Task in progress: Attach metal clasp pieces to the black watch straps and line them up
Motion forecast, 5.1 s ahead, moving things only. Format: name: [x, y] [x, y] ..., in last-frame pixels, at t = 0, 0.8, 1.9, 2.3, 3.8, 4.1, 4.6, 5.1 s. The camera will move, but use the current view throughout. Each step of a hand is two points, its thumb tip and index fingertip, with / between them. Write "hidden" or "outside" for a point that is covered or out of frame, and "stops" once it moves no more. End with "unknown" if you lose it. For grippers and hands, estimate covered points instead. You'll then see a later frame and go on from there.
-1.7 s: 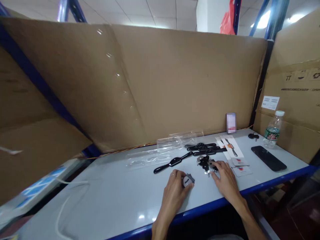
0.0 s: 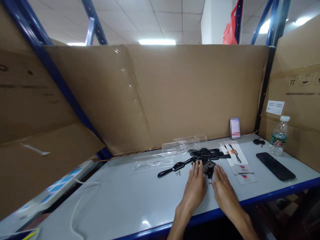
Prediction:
black two-handled tool body: [206, 153] [206, 153] [206, 153] [206, 148] [179, 178] [178, 178] [179, 179] [181, 179]
gray metal plate: hidden hidden [213, 162] [213, 162] [210, 163] [207, 163] [192, 168] [193, 169]
black clasp cap: [209, 171] hidden [215, 168] stops
left hand: [200, 181]/[202, 162] [185, 174]/[187, 166] [177, 181]/[180, 179] [178, 182]/[183, 181] [185, 179]/[183, 181] [181, 178]/[184, 183] [180, 177]/[186, 184] [179, 178]/[184, 192]
right hand: [213, 180]/[212, 167] [207, 174]/[211, 162] [212, 148]/[213, 146] [214, 147]/[215, 146] [208, 168]/[211, 160] [205, 160]/[209, 162] [190, 169]/[198, 176] [189, 173]/[196, 180]

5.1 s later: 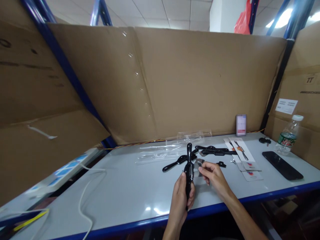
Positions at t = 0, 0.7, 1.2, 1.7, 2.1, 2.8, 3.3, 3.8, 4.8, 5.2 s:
gray metal plate: [199, 164] [190, 171] [187, 171] [189, 171] [188, 171] [186, 172] [185, 173] [186, 173] hidden hidden
black clasp cap: [222, 164] [222, 164] [220, 163] [214, 162] [193, 167] [189, 171] [186, 171] [186, 171] stops
small silver thumb screw: [219, 176] [219, 176] [219, 176] hidden hidden hidden [217, 175] [214, 167] [188, 169] hidden
left hand: [187, 171]/[191, 186] [195, 173]/[196, 182] [193, 173]/[194, 184] [192, 172]/[193, 184] [190, 171]/[194, 184] [195, 172]/[192, 184] [191, 171]/[191, 185] [192, 172]/[191, 184] [193, 173]/[193, 170] [193, 172]/[194, 170]
right hand: [197, 167]/[204, 175] [195, 170]/[198, 180] [223, 162]/[223, 160] [212, 161]/[215, 164] [197, 167]/[196, 169] [190, 169]/[190, 163] [220, 177]/[216, 172] [213, 166]/[213, 169] [190, 170]/[185, 172] [190, 170]/[187, 176]

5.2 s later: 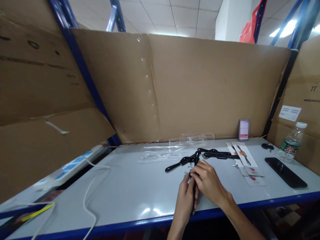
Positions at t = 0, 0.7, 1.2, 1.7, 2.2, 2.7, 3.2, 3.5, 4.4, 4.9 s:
left hand: [197, 174]/[197, 172] [197, 176]/[193, 170] [196, 175]/[192, 169] [195, 174]/[192, 169] [196, 174]/[195, 171] [198, 175]/[196, 179] [197, 176]/[195, 179] [198, 177]/[196, 179] [198, 178]/[197, 179] [198, 177]/[197, 175]

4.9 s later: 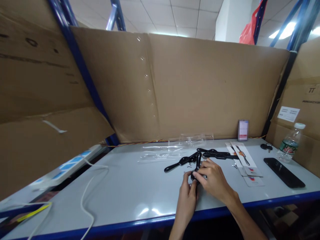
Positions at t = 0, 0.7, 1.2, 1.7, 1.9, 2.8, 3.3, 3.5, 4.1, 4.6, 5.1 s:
small silver thumb screw: hidden [193, 175] [194, 174] [197, 175] [198, 175] [196, 176] [200, 179] [199, 179] [193, 175] stops
left hand: [198, 177]/[197, 174] [197, 176]/[194, 167] [199, 177]/[193, 166] [201, 179]/[195, 167] [196, 176]/[197, 167] [202, 179]/[197, 170] [202, 181]/[196, 170] [203, 181]/[197, 169] [199, 178]/[190, 165] [196, 178]/[190, 164] [192, 174]/[193, 165]
right hand: [194, 171]/[195, 179] [204, 160]/[202, 168] [200, 172]/[200, 178] [203, 172]/[204, 181] [204, 173]/[204, 181] [202, 175]/[203, 182] [201, 169]/[206, 177] [201, 169]/[206, 177] [203, 169]/[201, 175] [200, 174]/[201, 179] [200, 173]/[201, 179]

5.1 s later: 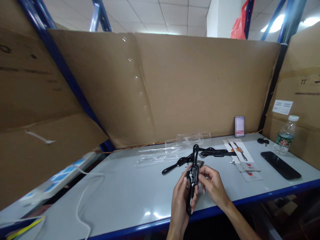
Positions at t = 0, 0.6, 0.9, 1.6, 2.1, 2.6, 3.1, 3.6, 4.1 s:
left hand: [189, 175]/[190, 165] [189, 175]/[188, 164] [190, 174]/[187, 164] [190, 175]/[188, 165] [188, 172]/[190, 166] [189, 173]/[190, 166] [189, 173]/[191, 166] [187, 172]/[195, 185] [188, 173]/[195, 183]

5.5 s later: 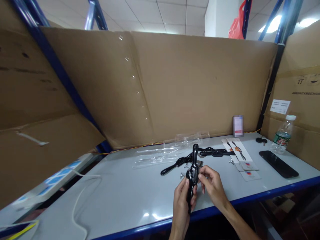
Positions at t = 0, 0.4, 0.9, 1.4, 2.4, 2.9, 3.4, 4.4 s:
left hand: [191, 177]/[195, 182] [190, 176]/[194, 178] [186, 174]/[193, 188] [190, 175]/[195, 188] [196, 177]/[196, 185] [195, 178]/[194, 171] [194, 178]/[190, 167] [195, 177]/[195, 177]

